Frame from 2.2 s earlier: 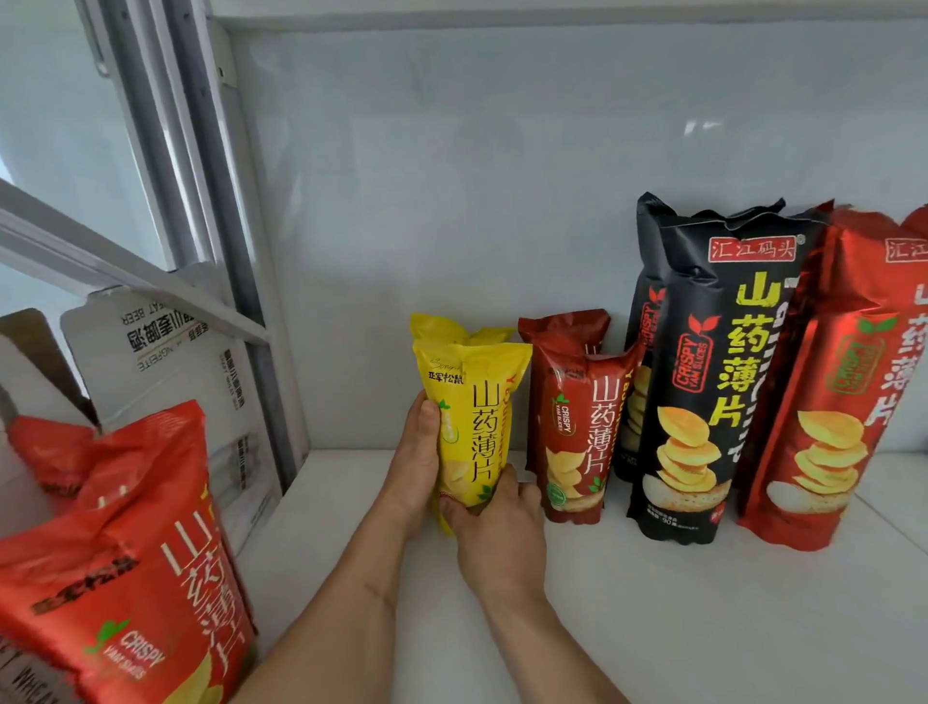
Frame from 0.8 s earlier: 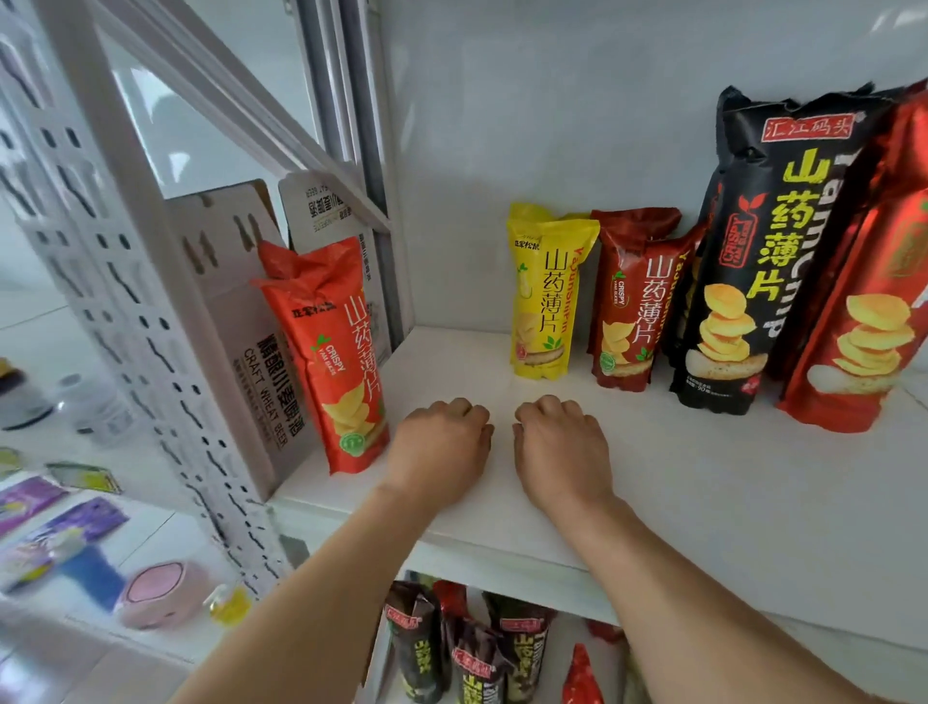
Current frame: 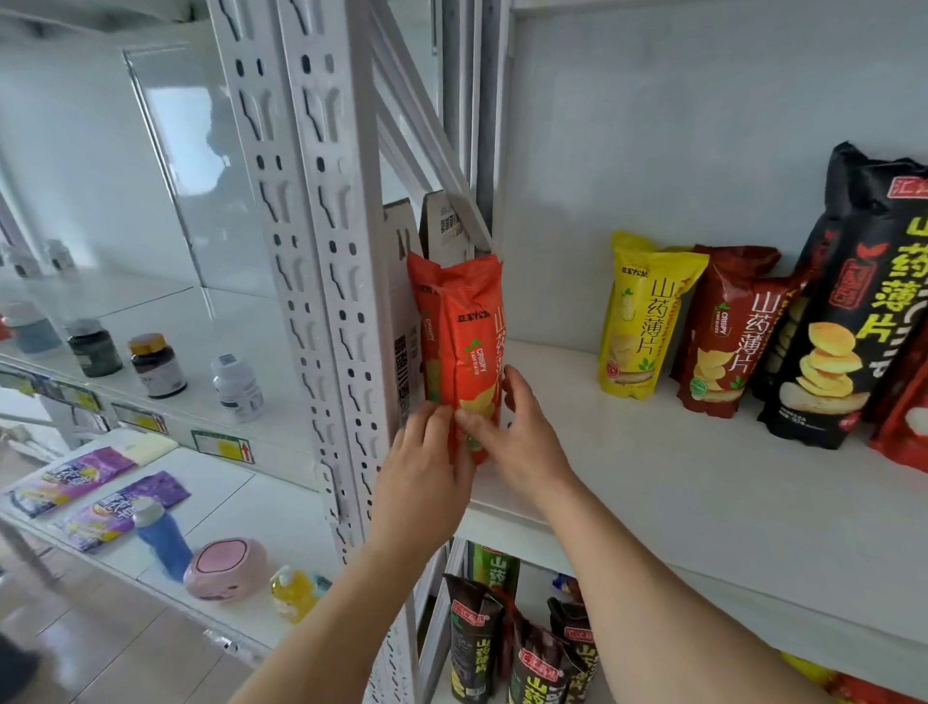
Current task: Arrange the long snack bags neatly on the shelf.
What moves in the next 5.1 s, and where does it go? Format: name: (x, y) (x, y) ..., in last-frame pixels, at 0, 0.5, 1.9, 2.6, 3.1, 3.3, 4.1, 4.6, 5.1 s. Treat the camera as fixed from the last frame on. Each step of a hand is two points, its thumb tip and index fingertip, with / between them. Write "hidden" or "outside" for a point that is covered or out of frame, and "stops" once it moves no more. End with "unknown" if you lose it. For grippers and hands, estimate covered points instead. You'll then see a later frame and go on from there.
pair of orange-red yam chip bags: (464, 356) (490, 358) (559, 373) (570, 329) (571, 312) (571, 308) (569, 306) (570, 303) (578, 308)
left hand: (462, 443)/(452, 418) (446, 364)/(420, 352) (538, 382)/(506, 332) (581, 332)/(545, 307) (573, 311)/(549, 298) (572, 306)/(551, 299) (569, 306)/(554, 299) (570, 311)/(541, 310) (675, 456)/(662, 442)
right hand: (462, 417)/(482, 379) (483, 406)/(509, 371) (525, 449)/(566, 405) (540, 391)/(584, 368) (540, 364)/(591, 352) (546, 357)/(593, 350) (554, 363)/(590, 354) (556, 372)/(587, 361) (764, 472)/(755, 465)

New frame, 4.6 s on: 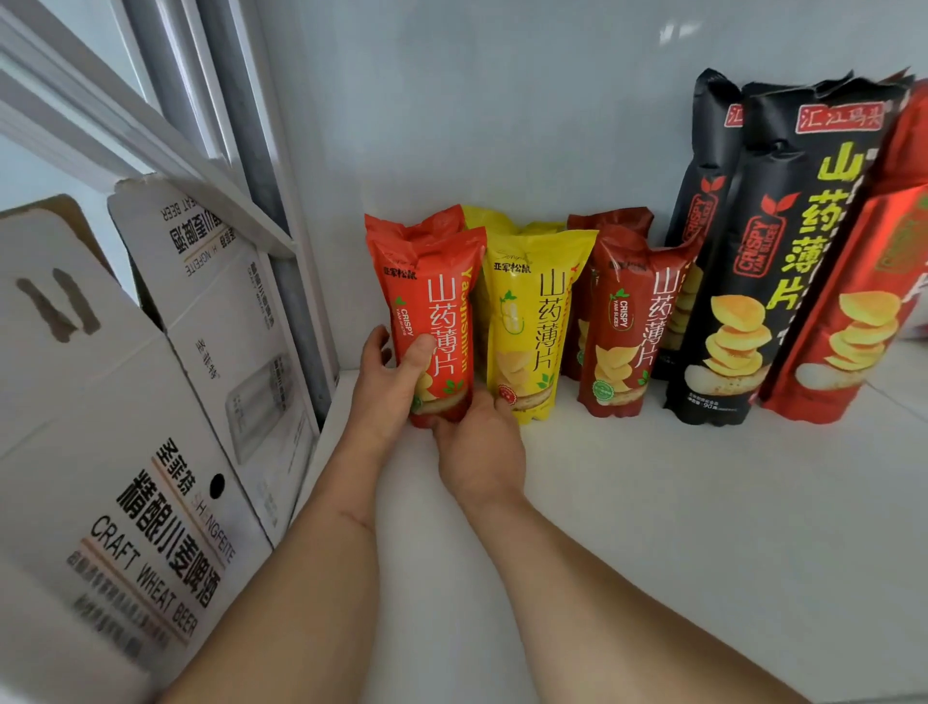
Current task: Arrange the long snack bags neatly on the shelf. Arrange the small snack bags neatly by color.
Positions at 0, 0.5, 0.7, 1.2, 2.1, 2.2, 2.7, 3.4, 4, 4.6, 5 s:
left hand: (433, 334)/(392, 326) (614, 507)/(596, 494) (860, 537)/(813, 516) outside outside outside outside outside outside outside outside
right hand: (433, 414)/(468, 385) (716, 499)/(697, 485) outside/(900, 531) outside outside outside outside outside outside outside outside

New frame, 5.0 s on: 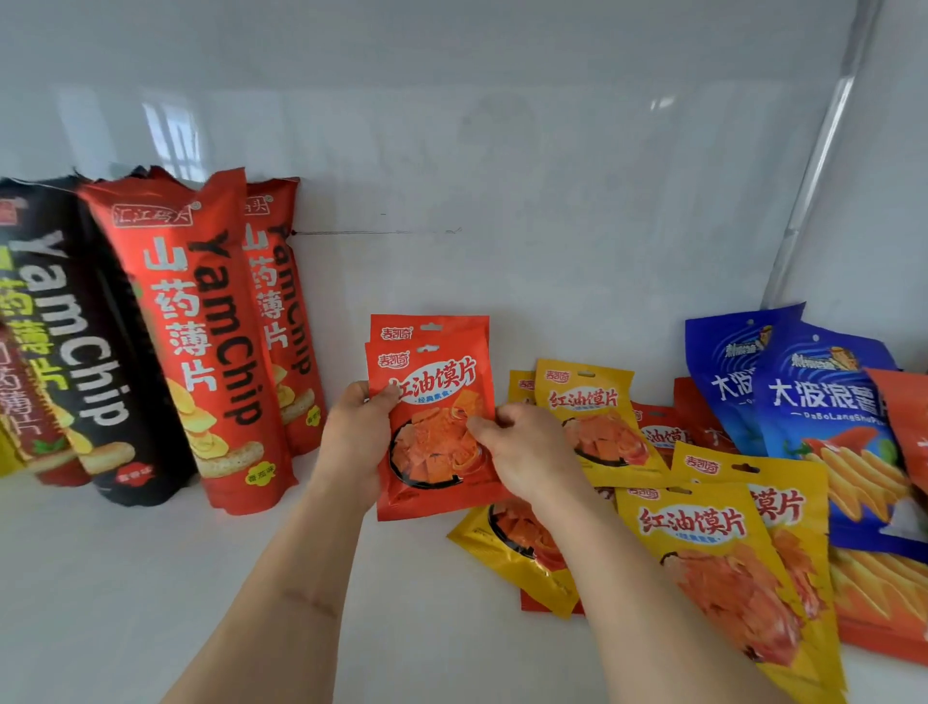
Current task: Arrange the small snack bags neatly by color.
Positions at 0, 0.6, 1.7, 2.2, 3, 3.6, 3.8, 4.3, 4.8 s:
pair of small red snack packets: (434, 421) (384, 457) (357, 466) stops
pair of small yellow snack packets: (594, 422) (594, 422) (600, 428) (599, 432) (518, 445) (490, 423) (525, 437) (526, 438) (493, 418)
small yellow snack packet: (519, 544) (519, 544) (519, 544) (519, 544) (603, 539) (624, 476) (628, 455) (593, 486) (642, 420)
left hand: (396, 384)/(400, 386) (348, 430)/(320, 409) (560, 401)/(522, 404) (576, 423)/(567, 417) (486, 432)/(494, 421) (458, 421)/(467, 407) (491, 435)/(506, 421) (491, 432)/(501, 416) (453, 400)/(460, 387)
right hand: (469, 411)/(471, 435) (400, 454)/(409, 472) (635, 433)/(657, 419) (636, 430)/(645, 405) (645, 457)/(653, 464) (660, 385)/(655, 389) (646, 368)/(645, 378) (604, 440)/(594, 439) (667, 364)/(651, 384)

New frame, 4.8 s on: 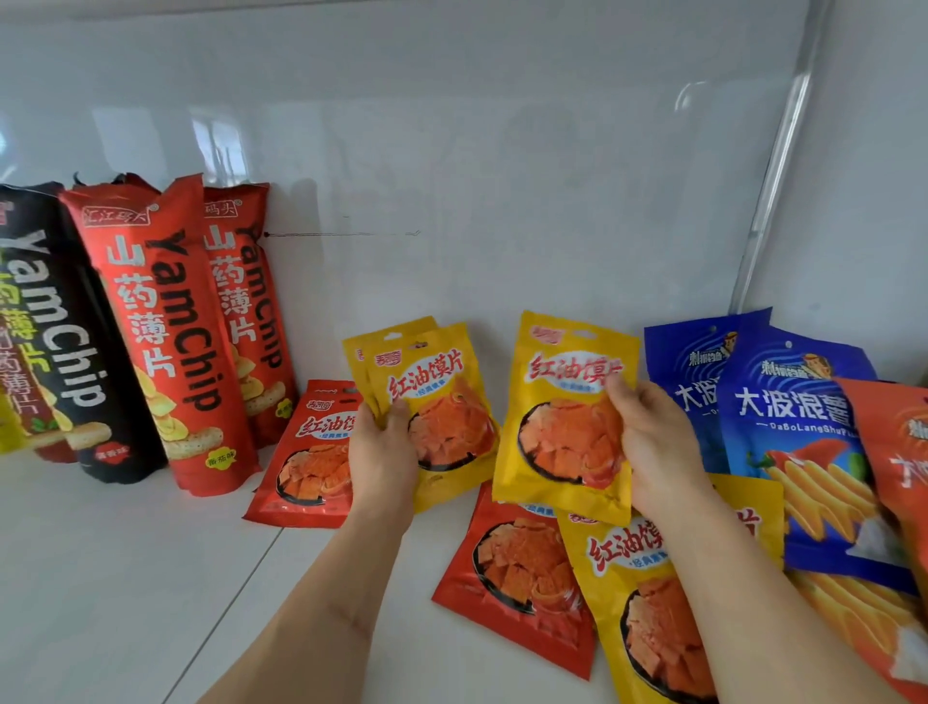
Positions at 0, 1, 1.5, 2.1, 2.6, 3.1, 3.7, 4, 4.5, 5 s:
pair of small yellow snack packets: (432, 414) (454, 368) (399, 357) (365, 363) (355, 370) (428, 385) (414, 383) (420, 397) stops
small yellow snack packet: (568, 420) (494, 465) (464, 454) (424, 400) (393, 406) (457, 418) (447, 409) (444, 421) stops
small yellow snack packet: (650, 613) (650, 613) (643, 639) (428, 523) (375, 517) (432, 515) (413, 510) (405, 515) (391, 521) (391, 521)
pair of small red snack packets: (522, 569) (522, 569) (522, 569) (522, 569) (522, 569) (522, 569) (522, 569) (522, 569) (587, 553) (612, 550)
left hand: (398, 395)/(407, 384) (451, 415)/(462, 405) (411, 399)/(423, 398) (381, 396)/(404, 403) (378, 407)/(382, 410) (448, 418)/(429, 416) (435, 428)/(392, 389) (421, 425)/(410, 385) (548, 479)/(543, 438) (616, 507)/(532, 457)
right hand: (608, 366)/(596, 386) (595, 443)/(622, 437) (600, 526)/(641, 500) (455, 439)/(462, 461) (408, 454)/(450, 451) (465, 456)/(505, 464) (441, 461)/(492, 454) (461, 442)/(512, 429) (603, 487)/(638, 474) (680, 494)/(710, 509)

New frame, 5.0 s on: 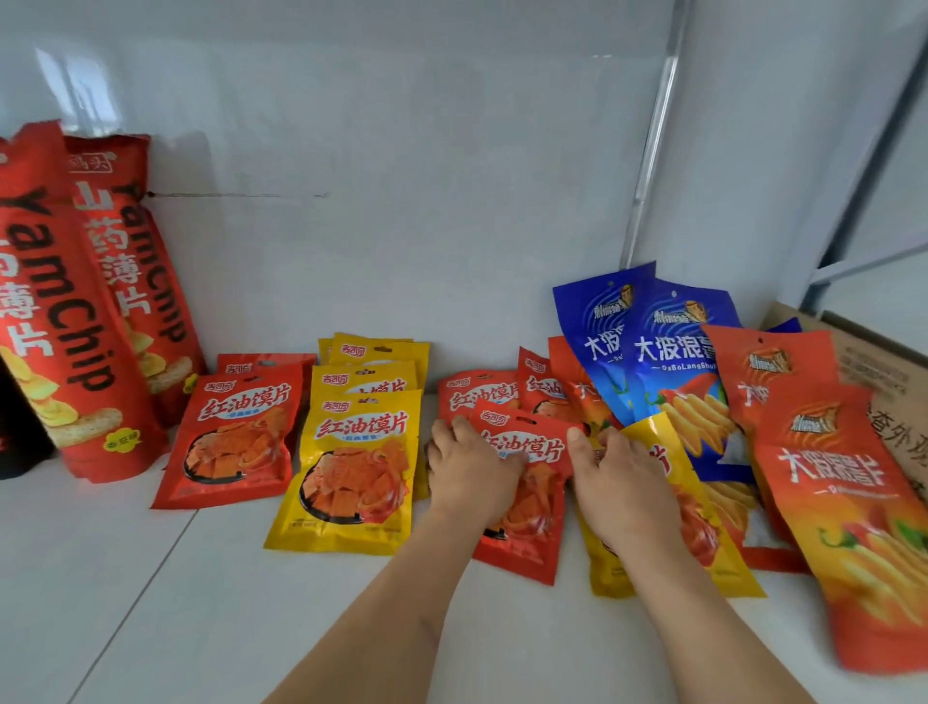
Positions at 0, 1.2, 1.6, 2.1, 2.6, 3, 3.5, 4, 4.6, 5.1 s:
pair of small red snack packets: (525, 486) (442, 438) (433, 443) (429, 438) (420, 427) (410, 407) (408, 353) (353, 345) (363, 347) (345, 334)
small red snack packet: (545, 389) (522, 413) (523, 413) (519, 415) (534, 396) (490, 419) (465, 447) (423, 435) (420, 453) (412, 437)
small red snack packet: hidden (513, 469) (513, 469) (513, 469) (513, 469) (513, 469) (513, 469) (513, 469) (498, 410) (540, 334)
left hand: (525, 447)/(452, 412) (403, 388)/(406, 394) (391, 399)/(394, 402) (381, 388)/(387, 394) (371, 378)/(385, 386) (373, 359)/(369, 368) (413, 362)/(404, 369) (353, 374)/(362, 372) (353, 376)/(360, 374) (336, 369)/(350, 367)
right hand: (575, 430)/(601, 441) (544, 404)/(547, 407) (527, 409)/(574, 402) (511, 415)/(576, 398) (528, 396)/(570, 365) (494, 417)/(508, 374) (460, 436)/(478, 395) (493, 422)/(532, 411) (501, 415)/(514, 410) (550, 365)/(569, 344)

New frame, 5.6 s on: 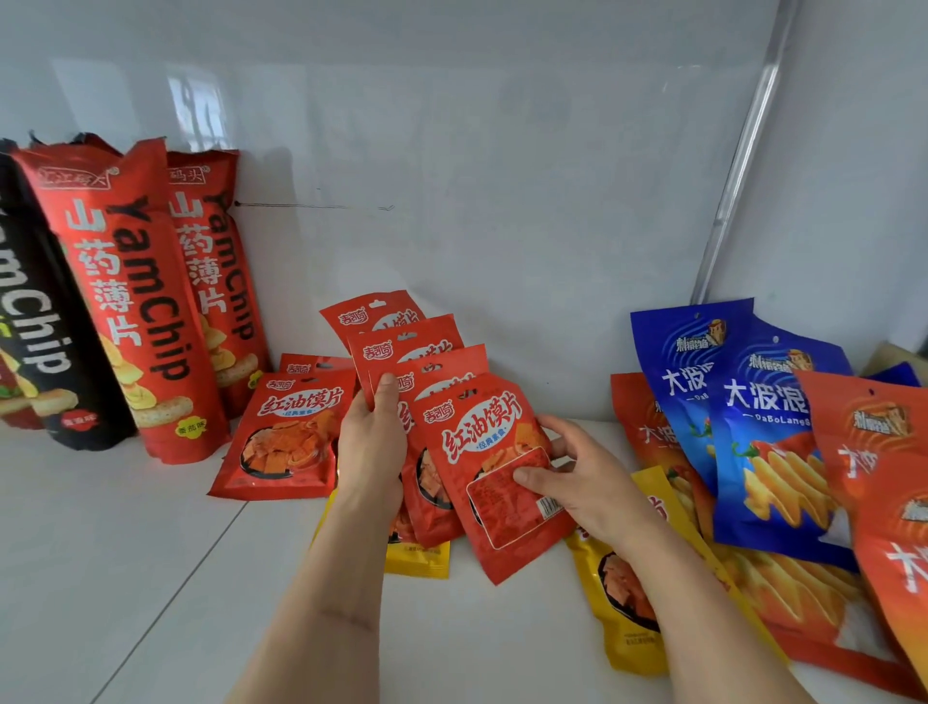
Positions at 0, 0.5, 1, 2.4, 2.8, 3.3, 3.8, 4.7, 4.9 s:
pair of small red snack packets: (402, 344) (410, 342) (382, 327) (465, 317) (402, 255) (266, 313) (256, 418) (245, 436) (245, 436)
small red snack packet: (431, 457) (439, 461) (458, 432) (485, 362) (427, 292) (259, 349) hidden hidden hidden
small red snack packet: (497, 476) (520, 455) (577, 389) (518, 466) (489, 413) (251, 485) (167, 546) (165, 566) (165, 566)
left hand: (389, 372)/(400, 372) (398, 374)/(414, 377) (378, 369)/(395, 373) (510, 377)/(468, 360) (421, 331)/(422, 326) (259, 381)/(273, 386) (236, 450)/(238, 445) (381, 433)/(367, 418) (520, 464)/(496, 449)
right hand: (510, 465)/(528, 412) (523, 438)/(545, 407) (563, 403)/(580, 374) (471, 455)/(528, 403) (483, 416)/(536, 350) (271, 479)/(352, 405) (169, 540)/(270, 480) (462, 486)/(496, 472) (612, 512)/(646, 499)

